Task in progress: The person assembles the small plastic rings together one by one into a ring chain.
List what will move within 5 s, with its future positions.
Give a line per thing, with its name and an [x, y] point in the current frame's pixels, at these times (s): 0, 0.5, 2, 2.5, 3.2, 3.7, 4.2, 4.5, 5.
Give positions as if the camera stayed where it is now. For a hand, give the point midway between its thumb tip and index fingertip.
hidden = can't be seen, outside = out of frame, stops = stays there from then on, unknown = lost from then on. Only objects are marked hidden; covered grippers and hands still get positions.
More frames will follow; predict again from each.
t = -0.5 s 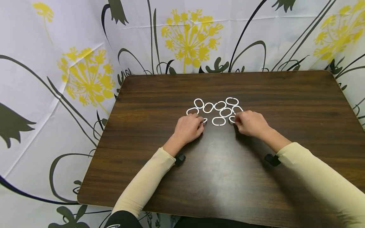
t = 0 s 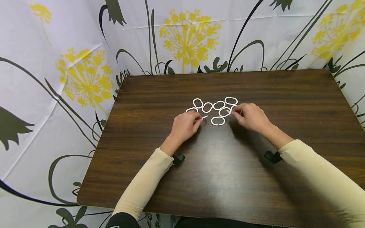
white plastic ring: [204, 118] [208, 113] [209, 112] [207, 111] [208, 110] [207, 114] stops
white plastic ring: [231, 111] [218, 108] [213, 103] [211, 102] [211, 104] stops
left hand: [194, 120] [198, 114] [197, 113] [197, 111] [197, 104] stops
right hand: [224, 114] [212, 107] [208, 105] [207, 105] [206, 108] [211, 118] stops

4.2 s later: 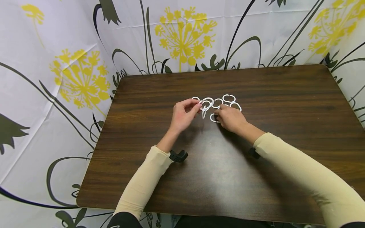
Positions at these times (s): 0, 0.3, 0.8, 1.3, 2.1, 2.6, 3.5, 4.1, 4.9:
white plastic ring: [216, 118] [216, 120] [217, 121] [217, 109] [212, 94] [206, 99] [208, 96] [204, 96] [202, 97]
right hand: [209, 117] [210, 118] [210, 118] [209, 107] [207, 92] [201, 98] [203, 98] [202, 98] [214, 101]

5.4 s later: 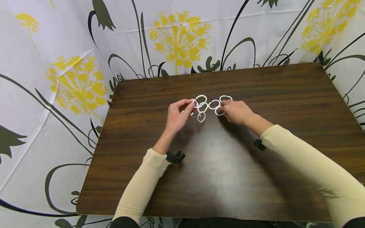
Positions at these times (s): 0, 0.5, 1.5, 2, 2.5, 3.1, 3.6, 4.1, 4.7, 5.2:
white plastic ring: [221, 111] [222, 112] [213, 101] [204, 92] [199, 97] [200, 99] [200, 98] [201, 100] [204, 93] [201, 94]
right hand: [215, 114] [215, 116] [206, 102] [199, 90] [194, 97] [195, 98] [195, 98] [195, 99] [200, 94] [199, 95]

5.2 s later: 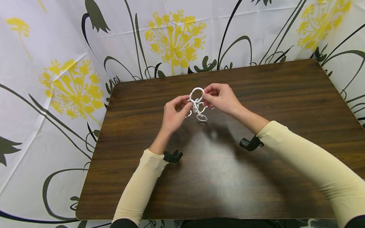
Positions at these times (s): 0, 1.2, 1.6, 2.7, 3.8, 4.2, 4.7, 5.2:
white plastic ring: [201, 117] [197, 116] [194, 120] [198, 118] stops
white plastic ring: hidden [232, 107] [232, 107] [222, 95] [199, 93] [197, 95] [197, 96] [202, 86]
right hand: [195, 96] [224, 103] [227, 106] [217, 95] [194, 95] [192, 98] [193, 98] [198, 90]

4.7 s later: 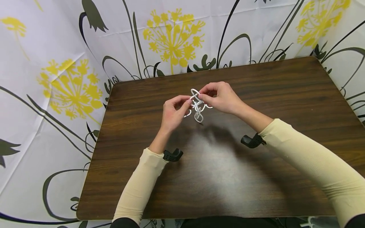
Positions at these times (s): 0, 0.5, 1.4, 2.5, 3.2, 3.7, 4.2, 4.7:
white plastic ring: [196, 95] [200, 85] [194, 90] [193, 94] stops
white plastic ring: hidden hidden hidden [226, 103] [223, 95] [210, 82] [199, 90] [195, 93]
right hand: [192, 97] [197, 89] [192, 95] [218, 108] [216, 96] [205, 82] [194, 92] [191, 94]

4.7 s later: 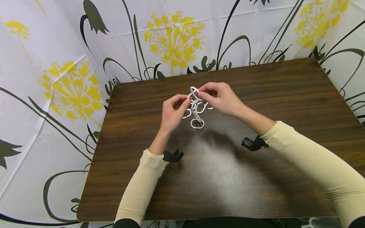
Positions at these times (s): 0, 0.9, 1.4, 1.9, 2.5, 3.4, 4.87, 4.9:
white plastic ring: [195, 97] [196, 99] [195, 99] [193, 102] stops
white plastic ring: [195, 94] [201, 87] [197, 87] [194, 90] [195, 93] stops
white plastic ring: [211, 104] [211, 104] [211, 104] [211, 104] [212, 104] [221, 111] [199, 90] [199, 90]
right hand: [191, 95] [195, 91] [194, 92] [192, 96] [207, 108] [215, 115] [194, 88] [194, 88]

